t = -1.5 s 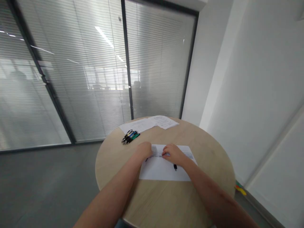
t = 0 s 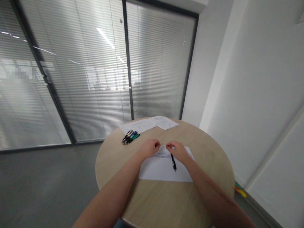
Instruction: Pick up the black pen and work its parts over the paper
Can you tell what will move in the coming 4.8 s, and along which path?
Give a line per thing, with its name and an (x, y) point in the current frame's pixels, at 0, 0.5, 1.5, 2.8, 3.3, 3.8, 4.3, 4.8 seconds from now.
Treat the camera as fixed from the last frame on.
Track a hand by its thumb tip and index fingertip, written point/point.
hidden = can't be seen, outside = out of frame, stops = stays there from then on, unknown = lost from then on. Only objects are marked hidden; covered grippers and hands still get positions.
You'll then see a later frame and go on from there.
black pen: (173, 161) (173, 161) (173, 161) (173, 160) (172, 155) (167, 148) (166, 150) (168, 148)
thin pen ink refill: (160, 146) (160, 147) (160, 147) (159, 146) (160, 144) (157, 139) (155, 136) (161, 131)
left hand: (158, 147)/(159, 148) (159, 148)/(161, 149) (159, 149)/(160, 150) (158, 149)/(158, 150) (158, 147)/(159, 148) (160, 139)/(159, 140) (157, 135)/(156, 136) (164, 128)/(163, 128)
right hand: (167, 148)/(166, 147) (167, 148)/(165, 148) (170, 146)/(168, 144) (169, 153)/(167, 148) (170, 146)/(168, 141) (169, 142)/(168, 139) (165, 146)/(165, 143) (166, 146)/(165, 143)

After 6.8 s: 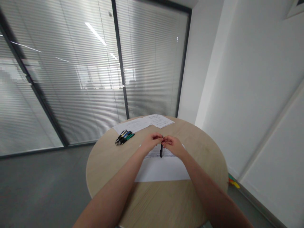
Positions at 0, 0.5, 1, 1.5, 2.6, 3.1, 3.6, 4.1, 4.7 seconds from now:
left hand: (163, 140)/(163, 139) (161, 136)/(161, 135) (162, 137)/(162, 138) (162, 137)/(162, 138) (162, 134)/(161, 135) (160, 132)/(159, 134) (161, 134)/(160, 136) (162, 135)/(161, 136) (159, 136)/(159, 143)

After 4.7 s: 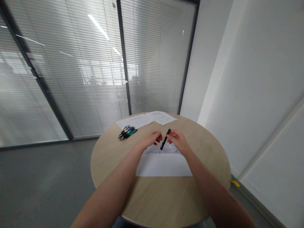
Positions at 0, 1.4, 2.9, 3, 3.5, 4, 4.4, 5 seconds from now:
black pen: (165, 139) (156, 139) (160, 143) (160, 143) (160, 144) (159, 148) (159, 148) (159, 145)
left hand: (162, 132)/(162, 139) (159, 140)/(159, 141) (159, 145)/(162, 146) (159, 145)/(162, 146) (160, 147)/(161, 148) (160, 148)/(161, 153) (159, 150)/(161, 154) (158, 142)/(159, 149)
right hand: (167, 136)/(167, 135) (173, 141)/(172, 140) (171, 140)/(170, 137) (171, 140)/(170, 137) (170, 142)/(168, 140) (169, 146)/(167, 143) (169, 145)/(167, 143) (167, 142)/(168, 147)

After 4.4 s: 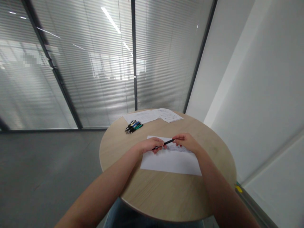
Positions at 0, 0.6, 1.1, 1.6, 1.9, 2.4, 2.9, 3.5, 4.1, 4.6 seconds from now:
black pen: (164, 144) (164, 141) (164, 142) (163, 142) (163, 141) (162, 141) (165, 140) (165, 137) (164, 132) (162, 132)
left hand: (165, 145)/(166, 149) (164, 138)/(164, 145) (165, 141)/(164, 144) (164, 145)/(165, 143) (165, 142)/(166, 144) (166, 143)/(167, 142) (164, 140)/(163, 144) (162, 136)/(161, 140) (161, 131)/(159, 129) (158, 129)/(159, 126)
right hand: (174, 142)/(172, 140) (172, 138)/(173, 143) (171, 140)/(172, 145) (169, 139)/(171, 145) (169, 139)/(171, 145) (167, 140)/(169, 147) (171, 137)/(172, 143) (175, 133)/(175, 140) (173, 134)/(172, 139) (169, 136)/(170, 144)

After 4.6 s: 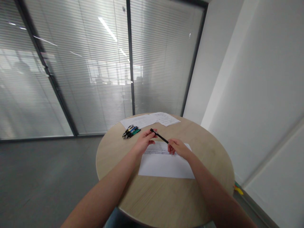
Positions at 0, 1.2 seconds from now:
right hand: (167, 140)/(168, 148) (163, 146)/(165, 152)

